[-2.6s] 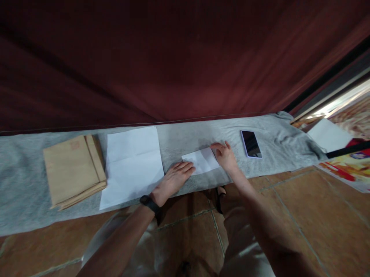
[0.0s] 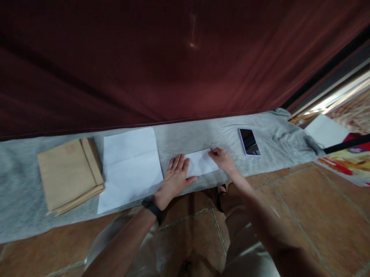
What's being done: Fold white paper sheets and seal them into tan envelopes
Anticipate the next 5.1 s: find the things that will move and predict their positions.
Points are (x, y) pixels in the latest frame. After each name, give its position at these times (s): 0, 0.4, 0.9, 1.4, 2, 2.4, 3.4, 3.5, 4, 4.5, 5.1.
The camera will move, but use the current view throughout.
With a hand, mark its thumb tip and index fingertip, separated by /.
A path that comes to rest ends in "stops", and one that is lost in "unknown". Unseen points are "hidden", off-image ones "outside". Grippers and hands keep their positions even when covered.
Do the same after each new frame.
folded white paper sheet: (199, 162) (203, 158) (192, 149) (193, 154) (191, 153) (191, 153) stops
left hand: (195, 178)/(189, 161) (188, 169)/(192, 160) (182, 156)/(183, 161) (183, 156)/(181, 154) (189, 163)/(184, 158) (187, 163)/(180, 160) (188, 172)/(197, 163) (189, 173)/(199, 165) (196, 175)/(199, 164) (193, 167)/(187, 154) (192, 164)/(188, 153)
right hand: (210, 153)/(210, 156) (211, 150)/(214, 153) (208, 151)/(206, 152) (205, 153)/(206, 153) (204, 155)/(205, 156) (204, 156)/(206, 158) (209, 159)/(210, 160) (209, 160)/(210, 160) (209, 154)/(210, 157) (210, 155)/(210, 158) (197, 159)/(193, 152)

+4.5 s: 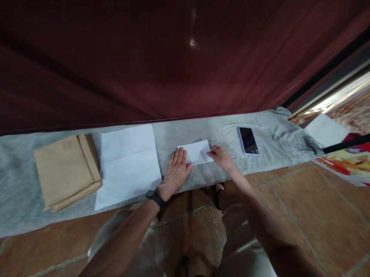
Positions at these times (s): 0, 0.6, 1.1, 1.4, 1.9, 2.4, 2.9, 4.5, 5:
folded white paper sheet: (195, 153) (195, 152) (195, 153) (194, 153) (193, 154) (195, 154) (199, 155) (213, 155) (213, 155)
tan envelope: (62, 170) (62, 170) (62, 170) (62, 170) (62, 170) (62, 170) (62, 170) (60, 170) (73, 160)
left hand: (192, 165)/(186, 152) (190, 162)/(187, 150) (189, 162)/(182, 149) (185, 161)/(180, 149) (183, 161)/(179, 149) (182, 161)/(177, 150) (182, 161)/(179, 151) (46, 171)/(33, 183) unknown
right hand: (208, 154)/(209, 156) (196, 157)/(192, 150) (199, 157)/(200, 146) (203, 156)/(204, 145) (201, 158)/(201, 148) (206, 153)/(209, 149) (208, 150)/(210, 152) (221, 150)/(219, 149) (222, 150)/(223, 144)

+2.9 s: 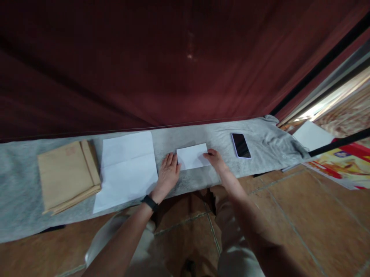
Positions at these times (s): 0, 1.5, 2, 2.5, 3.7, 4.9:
folded white paper sheet: (193, 156) (206, 158) (206, 157) (208, 154) stops
tan envelope: (65, 175) (64, 173) (77, 164) (92, 154) (180, 169) (177, 168)
left hand: (179, 165)/(176, 156) (51, 175)/(38, 186) unknown
right hand: (203, 155)/(205, 157) (216, 155)/(214, 154) (217, 154)/(217, 149) (209, 152)/(207, 147) (196, 166)/(192, 160) (204, 155)/(203, 151)

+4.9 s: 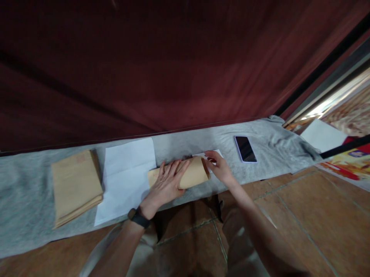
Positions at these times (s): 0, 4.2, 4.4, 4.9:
left hand: (182, 187)/(188, 162) (188, 184)/(203, 168) (181, 183)/(196, 164) (179, 182)/(187, 160)
right hand: (207, 161)/(205, 157) (208, 186)/(200, 180) (208, 186)/(200, 188) (199, 185)/(199, 190)

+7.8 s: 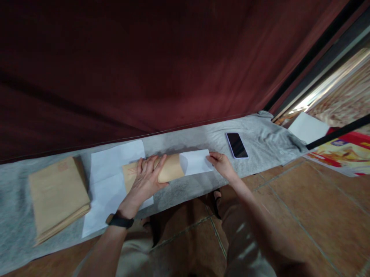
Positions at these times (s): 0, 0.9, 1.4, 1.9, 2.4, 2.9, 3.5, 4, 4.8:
folded white paper sheet: (195, 162) (194, 163) (190, 167) (190, 168) (189, 168) hidden hidden hidden (203, 160)
tan envelope: (154, 172) (161, 170) (158, 168) (158, 169) (161, 168) (167, 169) (168, 169) (168, 168) (187, 145)
left hand: (166, 181)/(165, 156) (172, 180)/(171, 156) (176, 183)/(174, 157) (172, 186)/(172, 154) (175, 181)/(175, 153) (180, 180)/(180, 154) (180, 180)/(181, 154) (181, 179)/(182, 155) (182, 167)/(166, 152)
right hand: (207, 157)/(206, 162) (195, 160)/(194, 162) (190, 164)/(187, 166) (191, 163)/(190, 167) (190, 167)/(190, 174) (193, 166)/(191, 171) (193, 166)/(192, 170) (194, 166)/(194, 168) (202, 155)/(201, 157)

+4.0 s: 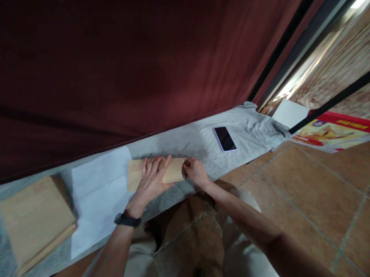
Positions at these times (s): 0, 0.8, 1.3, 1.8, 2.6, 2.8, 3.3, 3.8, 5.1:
folded white paper sheet: hidden (188, 160) (182, 168) (176, 173) hidden hidden hidden hidden hidden
tan envelope: (157, 172) (174, 146) (168, 153) (167, 155) (161, 157) stops
left hand: (172, 181)/(169, 157) (170, 169)/(152, 156) (174, 172)/(166, 163) (170, 173)/(156, 163) (163, 181)/(157, 165) (162, 181)/(164, 168) (164, 180)/(167, 173) (172, 164)/(172, 154) (169, 167)/(172, 157)
right hand: (184, 166)/(184, 167) (190, 154)/(190, 156) unknown

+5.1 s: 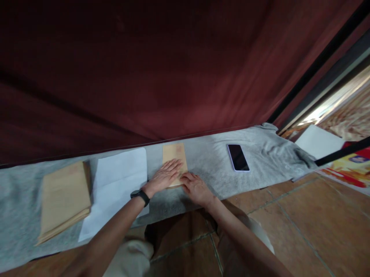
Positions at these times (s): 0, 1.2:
left hand: (178, 174)/(183, 165) (171, 187)/(176, 184)

